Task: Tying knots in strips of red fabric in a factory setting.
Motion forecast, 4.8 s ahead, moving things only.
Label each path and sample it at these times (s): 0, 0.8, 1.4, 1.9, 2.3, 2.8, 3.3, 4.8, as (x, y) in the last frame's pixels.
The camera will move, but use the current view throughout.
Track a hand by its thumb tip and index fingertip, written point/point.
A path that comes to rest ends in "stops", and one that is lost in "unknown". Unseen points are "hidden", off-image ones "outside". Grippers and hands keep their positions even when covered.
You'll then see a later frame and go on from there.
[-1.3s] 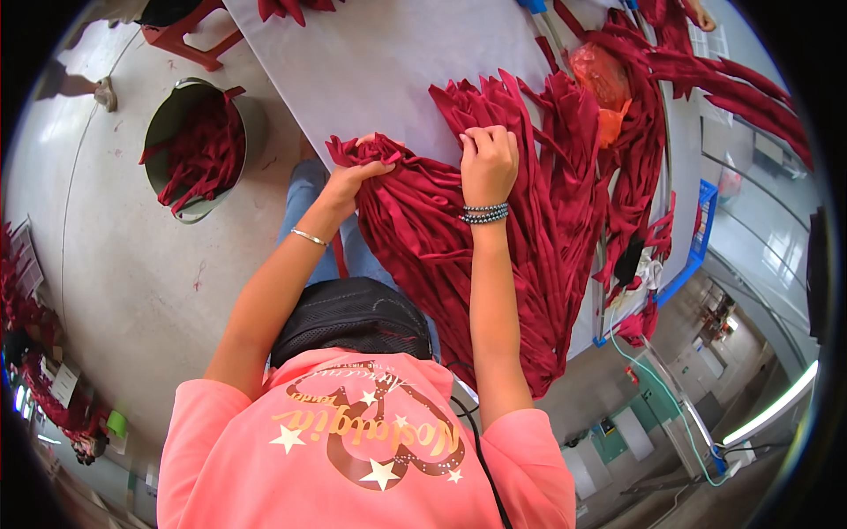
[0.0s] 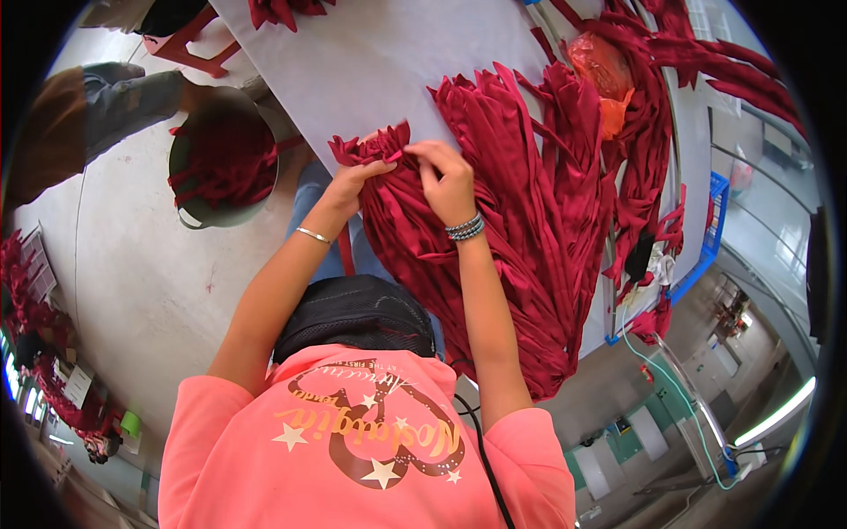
red fabric strip: hidden hidden hidden (434, 116) (437, 116) (439, 137) (425, 159) hidden
right hand: (428, 155)/(416, 144) (454, 128)/(459, 131) (435, 138)/(443, 127) (426, 160)/(414, 149) (441, 138)/(444, 126) (442, 142)/(442, 133) (436, 157)/(418, 142) (445, 152)/(458, 147)

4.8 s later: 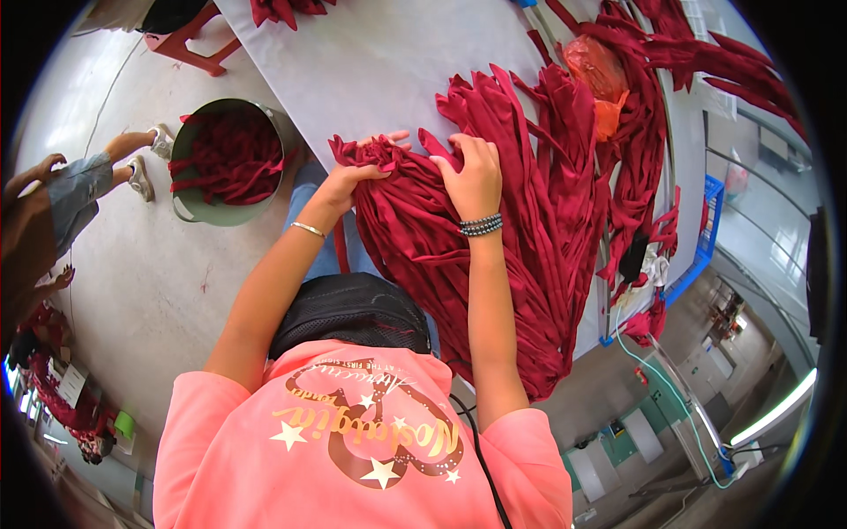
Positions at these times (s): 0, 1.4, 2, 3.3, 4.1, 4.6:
red fabric strip: hidden (438, 135) (416, 161) hidden hidden hidden
right hand: (441, 151)/(454, 147) (442, 144)/(444, 126) (433, 157)/(435, 149) (439, 157)/(439, 154) (455, 152)/(469, 146) (456, 122)/(459, 121)

